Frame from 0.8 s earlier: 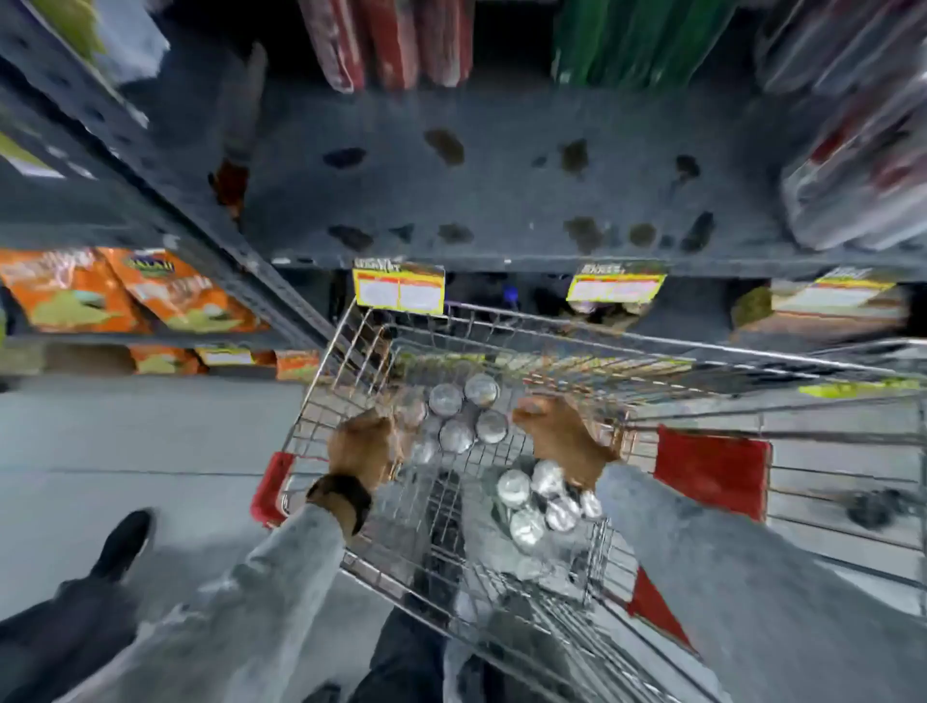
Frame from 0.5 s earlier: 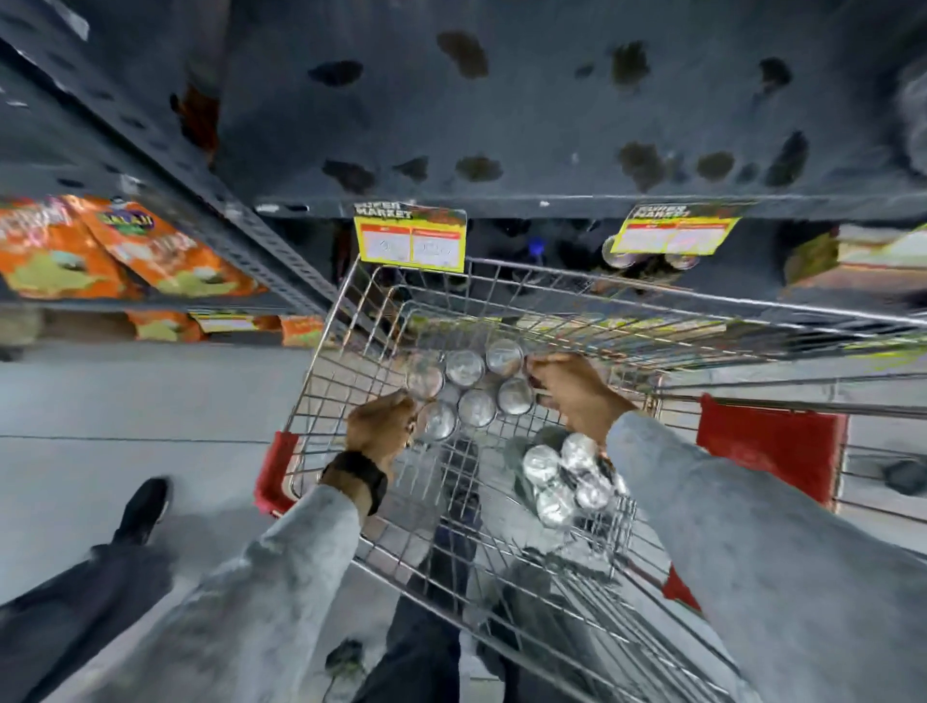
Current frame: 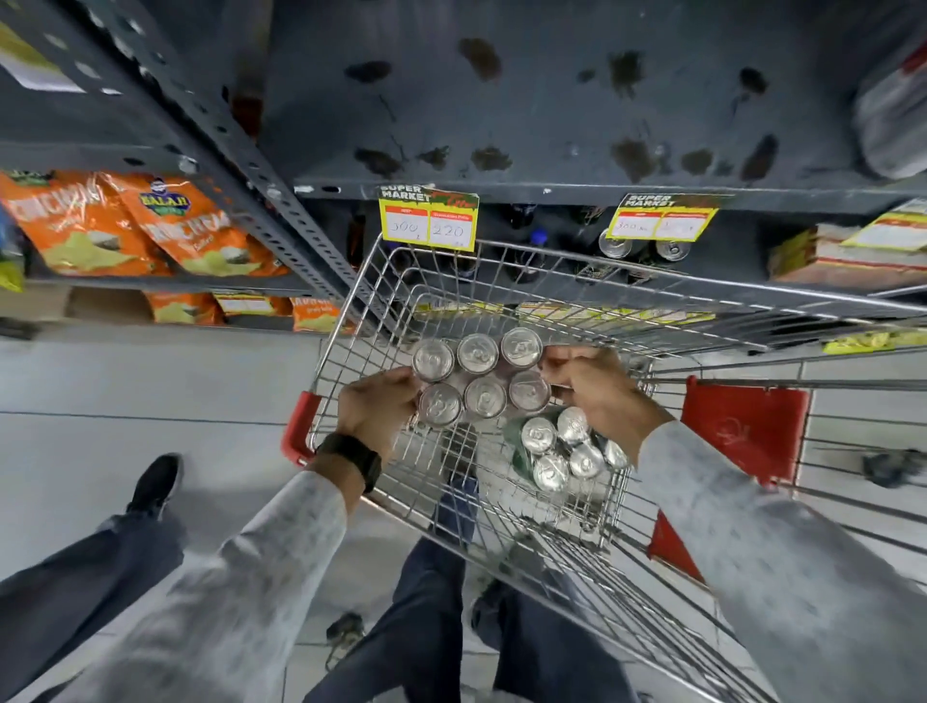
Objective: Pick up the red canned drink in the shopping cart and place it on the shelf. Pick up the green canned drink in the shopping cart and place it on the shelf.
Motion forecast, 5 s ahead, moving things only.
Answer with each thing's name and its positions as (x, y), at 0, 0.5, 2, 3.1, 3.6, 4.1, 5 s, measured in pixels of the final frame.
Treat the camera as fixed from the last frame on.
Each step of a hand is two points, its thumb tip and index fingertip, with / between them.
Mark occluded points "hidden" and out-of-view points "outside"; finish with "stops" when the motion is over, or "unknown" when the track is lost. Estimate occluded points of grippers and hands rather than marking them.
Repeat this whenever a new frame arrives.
red Coca-Cola can six-pack: (479, 378) (494, 219) (416, 23) stops
green can six-pack: (563, 451) (563, 451) (563, 451) (623, 391) (870, 37) (774, 1) (762, 11)
left hand: (421, 386)/(421, 372) (344, 214)/(339, 184) (502, 405)/(511, 410) (544, 389)/(546, 369) (724, 53)/outside outside (711, 5)/(654, 6)
right hand: (540, 378)/(537, 358) (638, 189)/(644, 126) (646, 372)/(635, 361) (716, 401)/(704, 366) outside outside outside

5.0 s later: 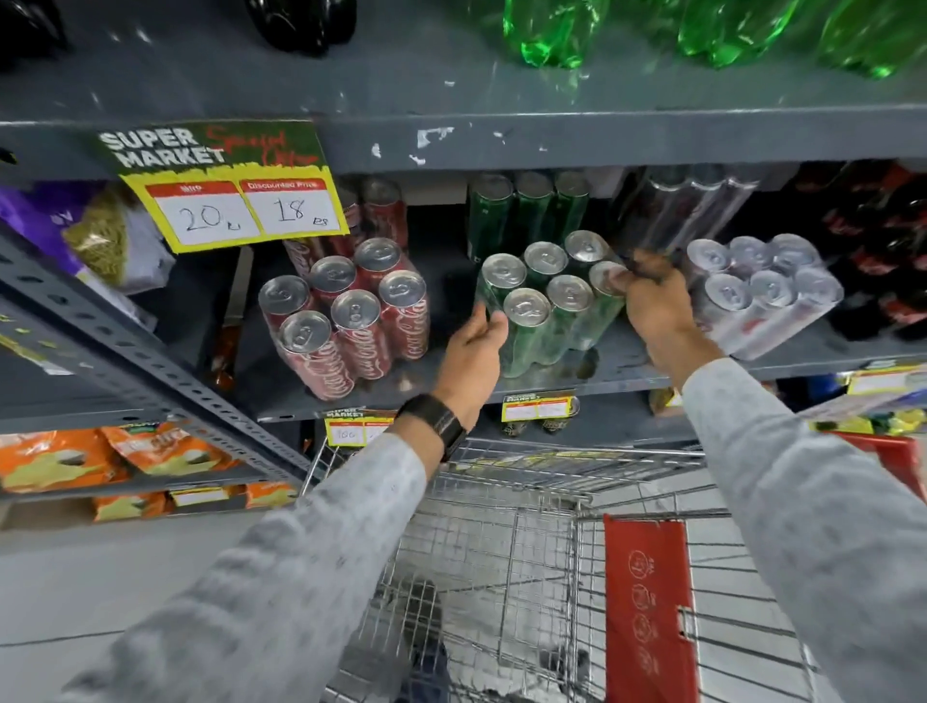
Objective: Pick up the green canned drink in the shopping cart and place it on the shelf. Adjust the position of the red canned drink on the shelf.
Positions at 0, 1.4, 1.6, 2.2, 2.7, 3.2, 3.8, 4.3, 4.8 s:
green can six-pack: (550, 302) (555, 311) (554, 310) (553, 312) (556, 313) (571, 309) stops
left hand: (510, 319)/(488, 305) (504, 307)/(499, 307) (504, 308)/(499, 310) (502, 306)/(502, 313) (504, 305)/(504, 309) (274, 349)/(244, 311) (272, 329)/(298, 322) (264, 331)/(298, 330) (262, 331)/(299, 328)
right hand: (608, 274)/(616, 262) (625, 291)/(602, 286) (625, 291)/(601, 289) (628, 295)/(603, 296) (629, 289)/(607, 292) (416, 258)/(426, 228) (396, 299)/(395, 287) (392, 314)/(405, 298) (389, 316)/(403, 301)

